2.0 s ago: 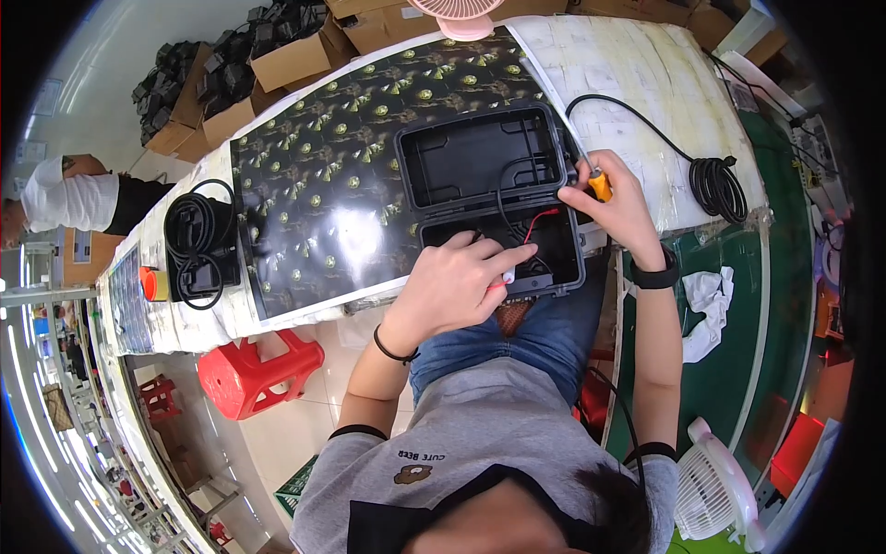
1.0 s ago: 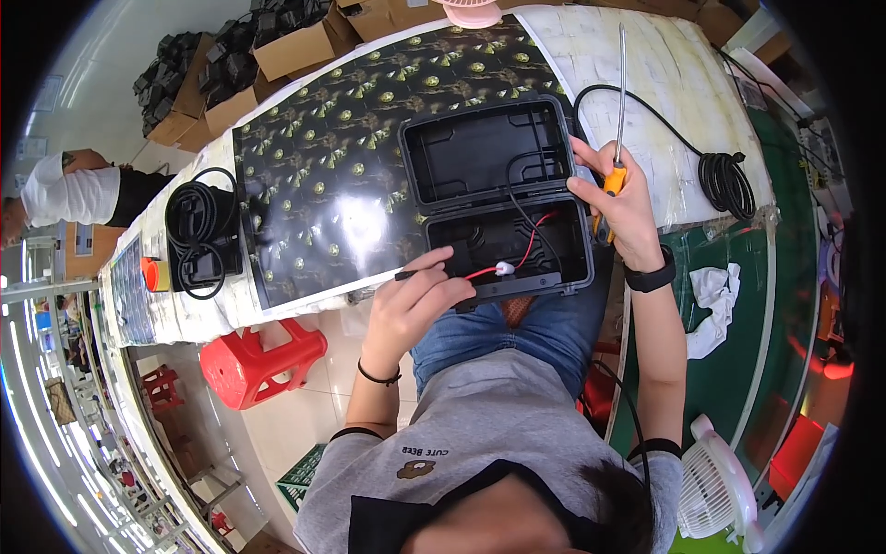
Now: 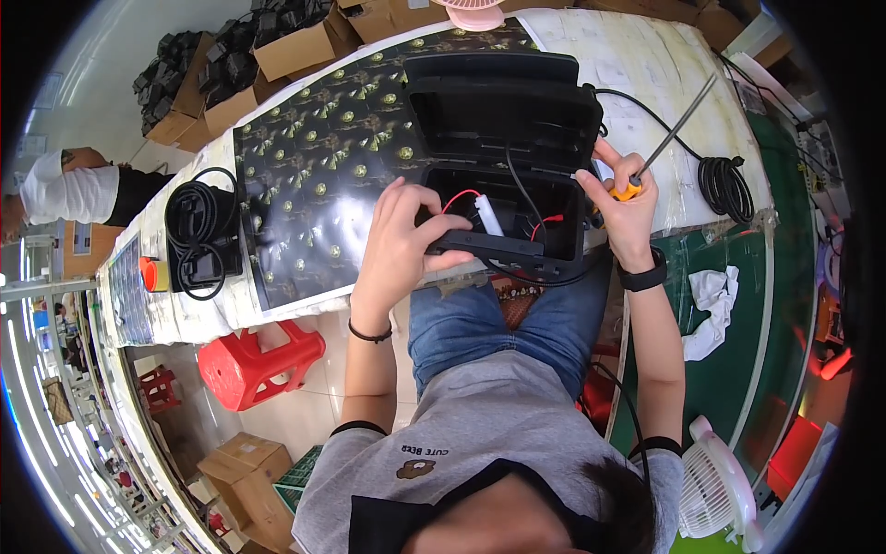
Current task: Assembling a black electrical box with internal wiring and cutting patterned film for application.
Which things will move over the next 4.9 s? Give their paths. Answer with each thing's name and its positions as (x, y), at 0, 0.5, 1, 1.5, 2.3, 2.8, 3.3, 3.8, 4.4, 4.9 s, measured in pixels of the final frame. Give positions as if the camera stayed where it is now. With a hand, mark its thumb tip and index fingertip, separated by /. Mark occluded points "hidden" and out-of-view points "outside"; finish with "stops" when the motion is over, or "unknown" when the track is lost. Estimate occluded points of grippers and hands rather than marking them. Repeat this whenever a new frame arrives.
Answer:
black plastic electrical box with hinged lid: (501, 169) (495, 172) (496, 166) (493, 192) (495, 200) (492, 183) (494, 180) (489, 181) (490, 192) (490, 192)
long screwdriver with yellow handle: (638, 176) (642, 177) (644, 144) (648, 167) (648, 186) (608, 158) (601, 178) (600, 173) (600, 187) (601, 175)
left hand: (471, 258)/(455, 222) (524, 270)/(535, 219) (522, 267)/(515, 238) (499, 287)/(521, 258) (452, 270)/(441, 237) (459, 218)/(418, 197) (454, 216)/(436, 190) (473, 253)/(430, 179) (468, 259)/(436, 223) (466, 260)/(441, 224)
right hand: (581, 176)/(617, 186) (592, 172)/(619, 188) (590, 136)/(623, 152) (589, 183)/(636, 177) (575, 209)/(629, 210) (563, 166)/(588, 154) (555, 218)/(578, 168) (560, 206)/(576, 165) (552, 209)/(557, 164) (552, 189)/(566, 174)

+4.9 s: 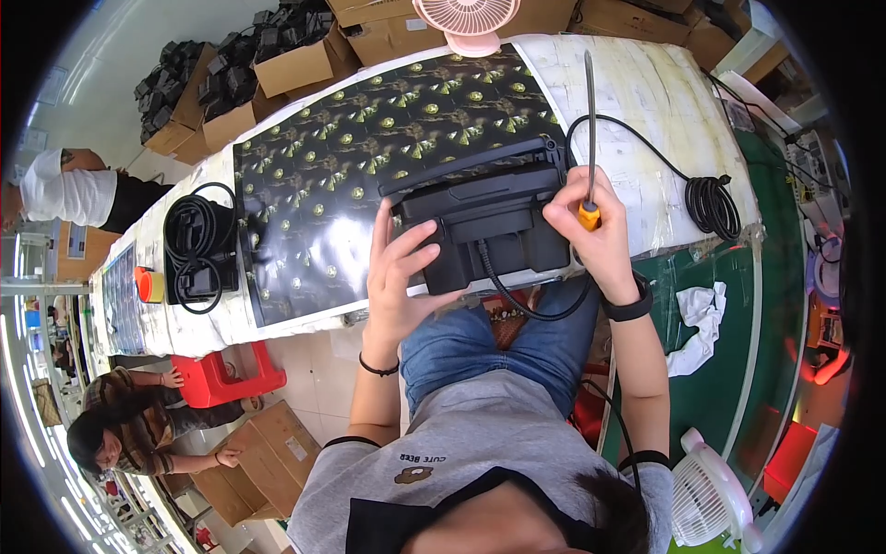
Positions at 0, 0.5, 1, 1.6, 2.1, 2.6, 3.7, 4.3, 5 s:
black plastic electrical box with hinged lid: (483, 216) (475, 199) (476, 192) (475, 157) (474, 154) (465, 136) (449, 142) stops
long screwdriver with yellow handle: (590, 199) (565, 169) (579, 182) (601, 182) (627, 189) (579, 216) (549, 220) (543, 245) (566, 257)
left hand: (460, 282)/(437, 247) (456, 260)/(440, 225) (466, 256)/(458, 208) (448, 189)/(471, 150) (479, 169)/(488, 135) (473, 123)/(471, 104) (436, 180)/(380, 149) (436, 198)/(379, 167) (450, 202)/(387, 172)
right hand: (543, 213)/(556, 199) (527, 177)/(536, 156) (547, 207)/(552, 151) (583, 190)/(582, 141) (614, 205)/(621, 143) (591, 243)/(587, 194) (571, 252)/(551, 218) (545, 265)/(532, 224) (573, 280)/(556, 238)

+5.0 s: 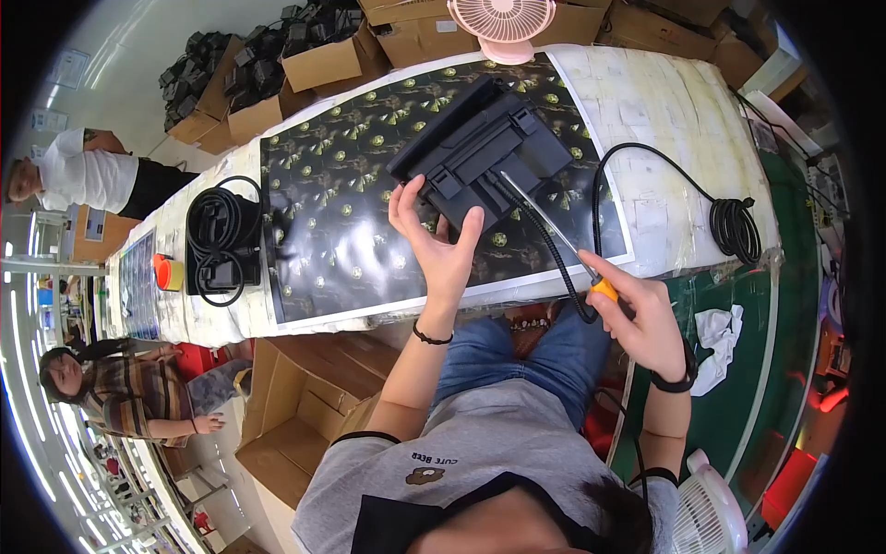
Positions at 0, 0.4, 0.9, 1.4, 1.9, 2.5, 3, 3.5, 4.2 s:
black plastic electrical box with hinged lid: (482, 157) (481, 157) (478, 156) (481, 159) (463, 198) (489, 228) (508, 230) (521, 238) (538, 222)
long screwdriver with yellow handle: (592, 274) (557, 266) (558, 266) (558, 278) (659, 236) (606, 171) (624, 183) (646, 179) (664, 154)
left hand: (480, 211)/(418, 177) (481, 213)/(417, 182) (474, 212)/(414, 182) (473, 215)/(415, 179) (428, 265)/(371, 217) (437, 281)/(371, 213) (425, 271)/(411, 208) (473, 291)/(425, 210) (511, 282)/(423, 211)
right hand: (597, 297)/(584, 255) (571, 299)/(560, 256) (575, 303)/(555, 257) (564, 305)/(551, 259) (630, 263)/(636, 245) (571, 179)/(589, 177) (581, 194)/(604, 188) (608, 187)/(630, 181) (631, 161)/(649, 168)

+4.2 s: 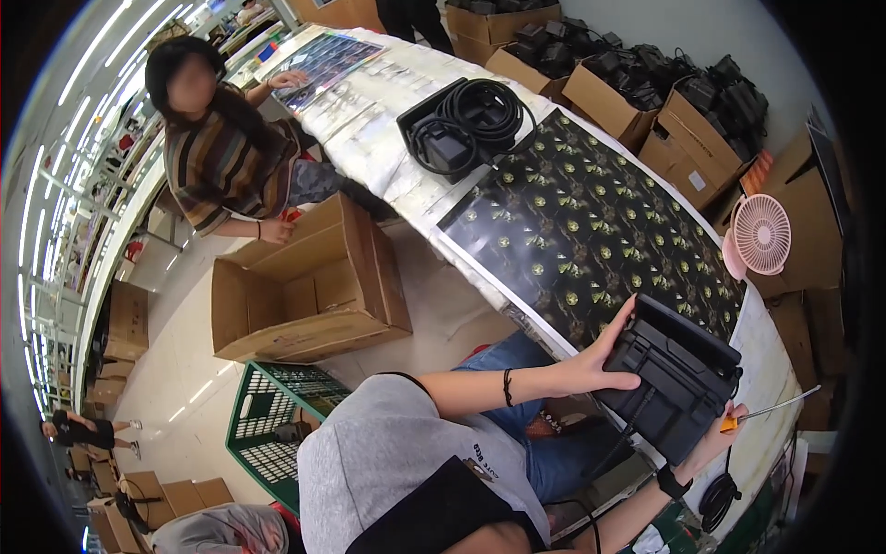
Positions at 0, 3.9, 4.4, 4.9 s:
black plastic electrical box with hinged lid: (667, 377) (518, 149) stops
long screwdriver with yellow handle: (742, 417) outside outside outside
coiled black cable: (717, 500) (717, 500) (715, 502) (756, 458)
left hand: (632, 392)/(633, 295) (632, 406)/(649, 395) (690, 496)/(711, 498) (723, 450)/(726, 444)

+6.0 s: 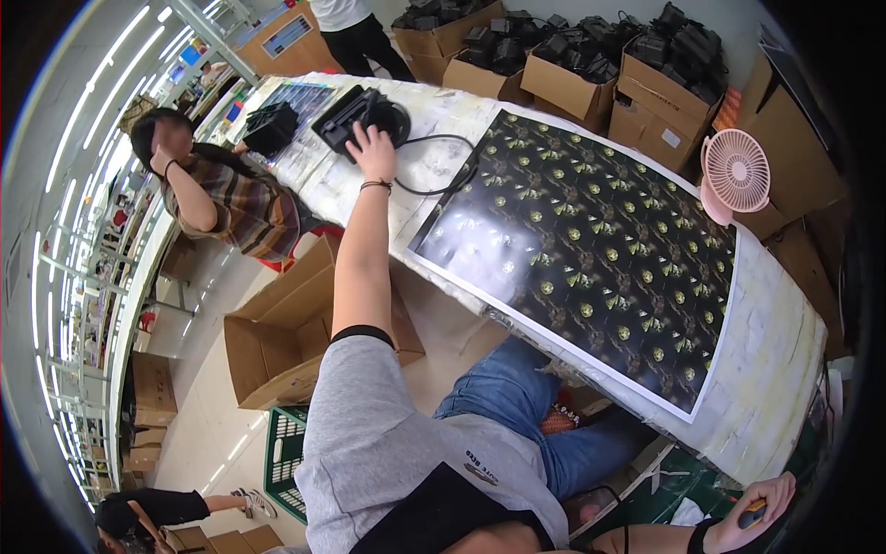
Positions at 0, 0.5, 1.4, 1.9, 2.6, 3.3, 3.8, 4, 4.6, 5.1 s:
long screwdriver with yellow handle: (755, 511) (745, 487) (741, 354) (722, 355) (713, 361) (712, 350) (709, 341) (710, 340) (726, 386) (710, 372)
left hand: (384, 143)/(382, 136) (587, 231)/(604, 217) (683, 371)/(689, 370) (691, 364)/(699, 354) (674, 393)/(696, 360) (683, 380)/(692, 363) (683, 383)/(693, 362) (682, 381)/(692, 362) (688, 390)/(704, 373) (687, 409)/(696, 397)

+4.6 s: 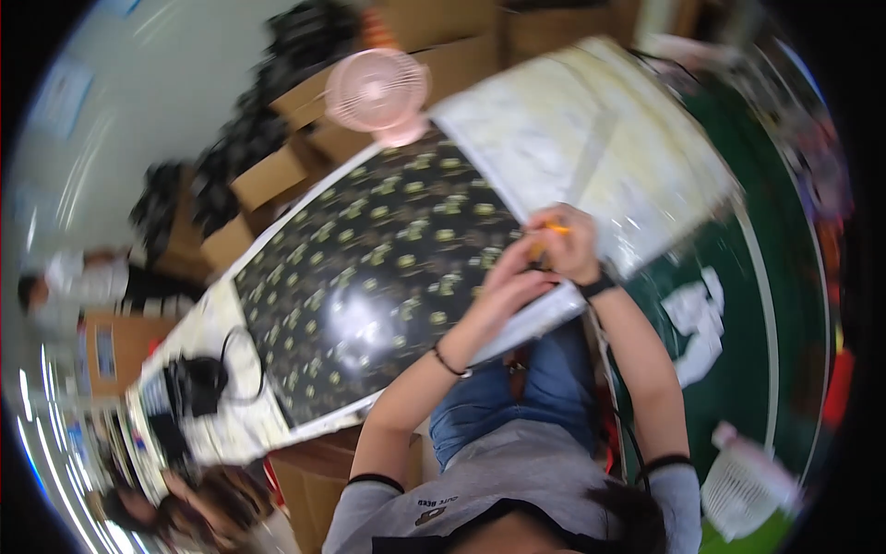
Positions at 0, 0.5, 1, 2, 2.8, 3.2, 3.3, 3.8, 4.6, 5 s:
long screwdriver with yellow handle: (561, 222) (534, 236) (587, 184) (653, 202) (663, 202) (668, 201) (669, 201) (652, 241) (561, 211) (554, 209)
left hand: (536, 272)/(538, 237) (561, 275)/(558, 255) (567, 267)/(562, 247) (575, 276)/(538, 275) (422, 421)/(424, 427) (430, 402)/(430, 408) (445, 393)/(441, 403) (563, 384)/(558, 379) (586, 350)/(574, 350) (591, 328)/(566, 332)
right hand: (536, 230)/(532, 225) (521, 257)/(514, 250) (574, 183)/(571, 205) (655, 127)/(667, 166) (639, 103)/(667, 125) (687, 128)/(700, 151) (681, 137)/(693, 164) (664, 174)/(672, 215) (535, 218)/(548, 240) (526, 213)/(541, 235)

